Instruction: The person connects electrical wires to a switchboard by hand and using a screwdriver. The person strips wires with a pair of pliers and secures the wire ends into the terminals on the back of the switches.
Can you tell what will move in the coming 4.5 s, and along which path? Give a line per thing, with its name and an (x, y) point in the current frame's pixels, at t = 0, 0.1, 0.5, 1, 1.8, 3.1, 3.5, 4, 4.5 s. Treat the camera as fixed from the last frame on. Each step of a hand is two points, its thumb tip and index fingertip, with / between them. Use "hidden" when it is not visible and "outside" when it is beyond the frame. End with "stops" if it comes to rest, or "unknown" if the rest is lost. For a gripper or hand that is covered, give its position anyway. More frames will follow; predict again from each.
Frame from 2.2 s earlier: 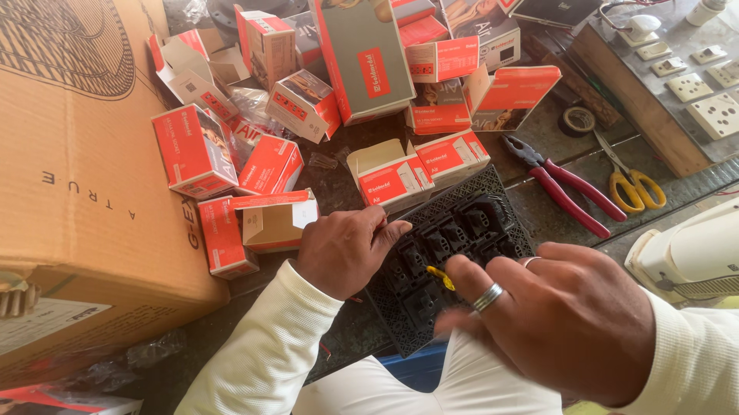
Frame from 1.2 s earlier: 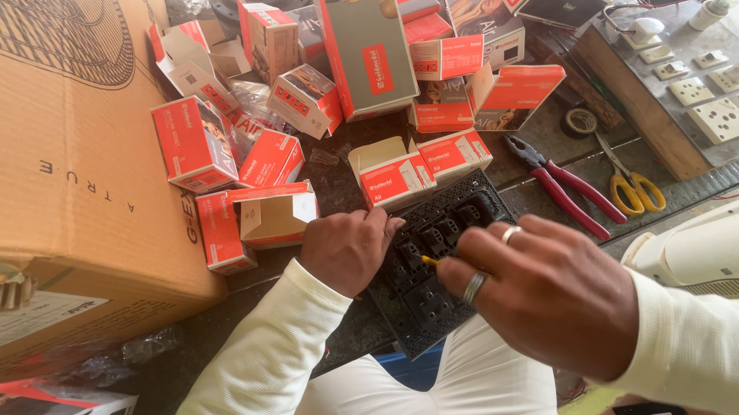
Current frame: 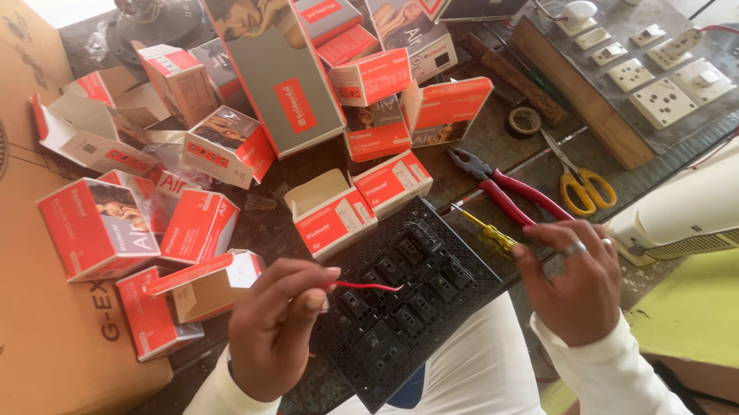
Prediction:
short red wire: (365, 286) (377, 299) (391, 309) (415, 362) (401, 347) (398, 320) (388, 320) (379, 318) (365, 312)
left hand: (318, 295)/(329, 275) (328, 300)/(348, 279) (374, 319)/(382, 298) (372, 322)/(379, 312) (358, 316)/(357, 309) (340, 292)/(336, 280) (333, 293)/(328, 282) (344, 317)/(359, 285) (362, 309)/(359, 297)
right hand: (516, 248)/(531, 232) (496, 277)/(507, 252) (409, 328)/(413, 319) (396, 342)/(397, 325) (380, 324)/(374, 312) (385, 315)/(375, 296) (393, 320)/(370, 298) (384, 317)/(372, 300) (483, 256)/(484, 239)

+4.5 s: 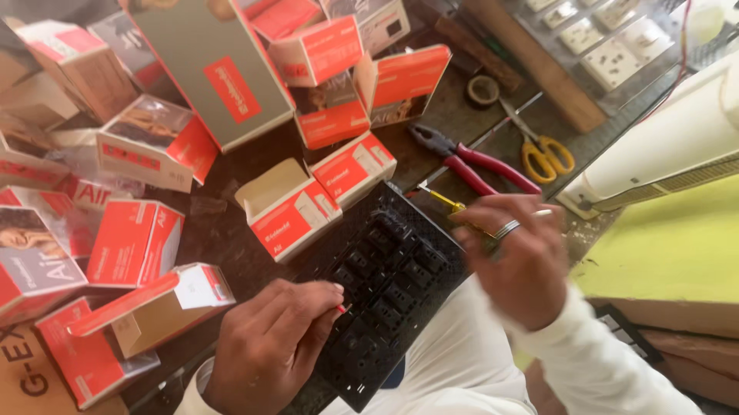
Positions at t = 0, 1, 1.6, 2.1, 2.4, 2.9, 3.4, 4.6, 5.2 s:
yellow tester screwdriver: (457, 207) (381, 324) (355, 319) (334, 318) (347, 307) (346, 317) hidden (330, 308) hidden
short red wire: (342, 309) (333, 300) (331, 297) (329, 296) (328, 292) (328, 291) hidden hidden (330, 286)
left hand: (337, 305)/(333, 294) (332, 303)/(324, 295) (331, 304)/(324, 292) (328, 304)/(322, 293) (326, 302)/(320, 288) (324, 302)/(319, 288) (321, 295)/(317, 289) (319, 296)/(314, 279) (321, 298)/(318, 283)
right hand: (459, 234)/(461, 216) (415, 333)/(404, 314) (398, 327)/(364, 320) (393, 355)/(324, 322) (361, 347)/(356, 316) (338, 360)/(355, 310) (331, 343)/(297, 305) (335, 341)/(343, 295) (362, 317)/(332, 290)

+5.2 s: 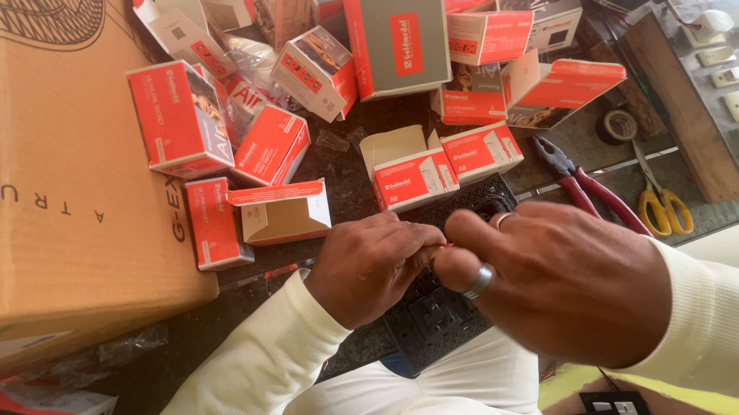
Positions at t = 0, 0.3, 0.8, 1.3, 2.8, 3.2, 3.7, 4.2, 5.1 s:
yellow tester screwdriver: hidden hidden hidden hidden (427, 262) (426, 266) (424, 270) (442, 266) (433, 267)
short red wire: (446, 246) hidden hidden hidden hidden hidden (440, 233) (435, 234) (427, 235)
left hand: (431, 254)/(436, 239) (429, 250)/(435, 232) (431, 256)/(438, 236) (429, 255)/(435, 233) (421, 250)/(432, 233) (425, 244)/(428, 232) (420, 244)/(425, 236) (427, 244)/(424, 234) (421, 243)/(415, 230)
right hand: (474, 282)/(452, 248) (460, 286)/(464, 250) (481, 293)/(462, 272) (464, 294)/(463, 274) (476, 273)/(483, 260) (467, 290)/(449, 269) (468, 296)/(468, 250) (507, 302)/(467, 269) (482, 309)/(464, 278)

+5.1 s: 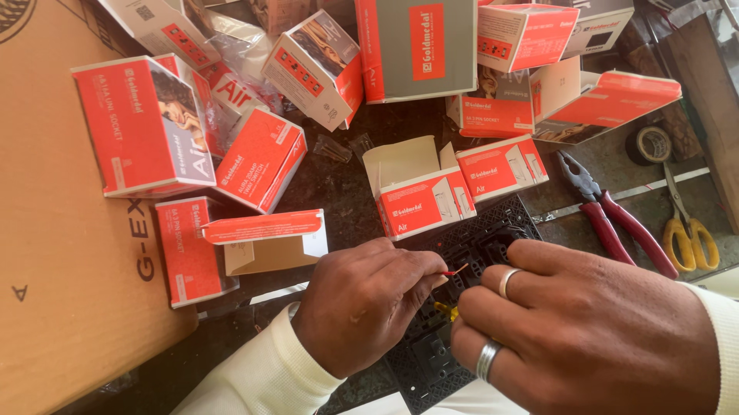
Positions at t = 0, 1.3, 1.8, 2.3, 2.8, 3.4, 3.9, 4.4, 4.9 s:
yellow tester screwdriver: (454, 312) hidden hidden hidden (474, 327) hidden hidden (461, 303) (524, 260)
short red wire: (449, 274) (449, 264) (447, 266) (445, 269) (446, 271) (441, 277) (439, 273) (438, 275) (458, 299)
black switchboard panel: (465, 302) (465, 302) (465, 302) (465, 302) (465, 302) (465, 302) (465, 318) (458, 312) (471, 308)
left hand: (442, 282)/(436, 268) (433, 275)/(440, 266) (430, 278)/(445, 266) (441, 285)/(439, 269) (439, 281)/(434, 269) (438, 284)/(430, 270) (432, 281)/(430, 267) (433, 288)/(429, 274) (451, 304)/(456, 288)
right hand: (511, 371)/(491, 332) (497, 327)/(487, 300) (466, 350)/(474, 328) (495, 339)/(491, 313) (517, 377)/(497, 333) (506, 384)/(512, 353) (471, 369)/(483, 339) (533, 359)/(501, 312) (524, 276)/(530, 258)

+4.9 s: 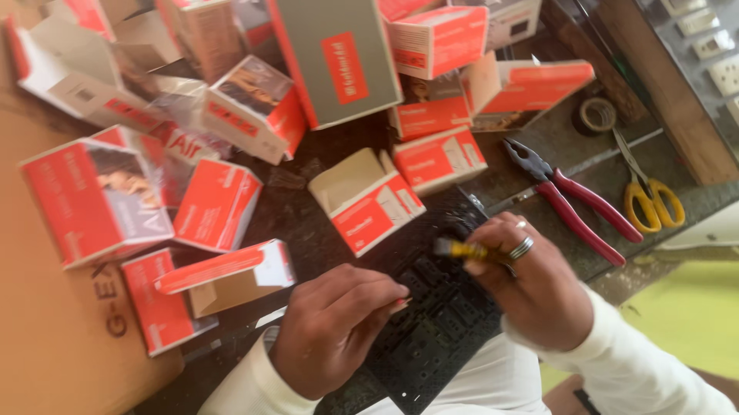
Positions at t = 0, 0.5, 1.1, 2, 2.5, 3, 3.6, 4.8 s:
yellow tester screwdriver: (471, 250) (472, 256) (492, 298) (408, 292) (401, 290) (398, 308) (412, 312) (408, 320)
short red wire: (406, 300) (379, 272) stops
black switchboard panel: (434, 302) (434, 296) (446, 310) (454, 300) (449, 295) stops
left hand: (400, 305)/(398, 291) (415, 323)/(388, 283) (405, 322)/(386, 300) (402, 317)/(390, 294) (399, 312)/(388, 288) (394, 317)/(383, 291) (390, 317)/(379, 300) (398, 325)/(382, 317)
right hand: (474, 264)/(476, 248) (479, 267)/(478, 241) (501, 330)/(493, 289) (457, 333)/(439, 299) (440, 340)/(416, 312) (453, 356)/(451, 331) (486, 361)/(472, 316) (454, 344)/(464, 327)

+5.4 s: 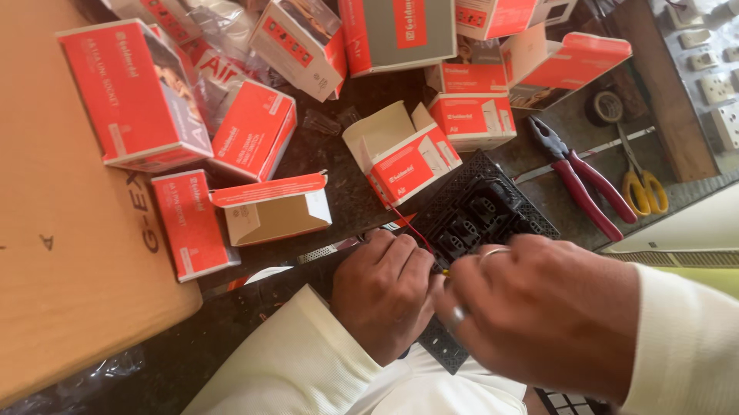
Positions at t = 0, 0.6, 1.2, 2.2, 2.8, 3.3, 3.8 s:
yellow tester screwdriver: (447, 273) (450, 273) (454, 273) hidden hidden (456, 247) (578, 256)
black switchboard panel: (465, 258) (467, 256) (467, 263) (477, 273) (446, 297) (455, 292) (467, 265)
left hand: (435, 283)/(426, 268) (438, 274)/(425, 270) (442, 281)/(429, 266) (442, 283)/(431, 273) (433, 273)/(419, 267) (438, 274)/(423, 263) (441, 266)/(424, 255)
right hand: (499, 319)/(494, 295) (501, 312)/(511, 296) (500, 308)/(500, 280) (490, 305)/(487, 290) (487, 312)/(468, 276) (505, 272)/(498, 242) (567, 275)/(577, 247)

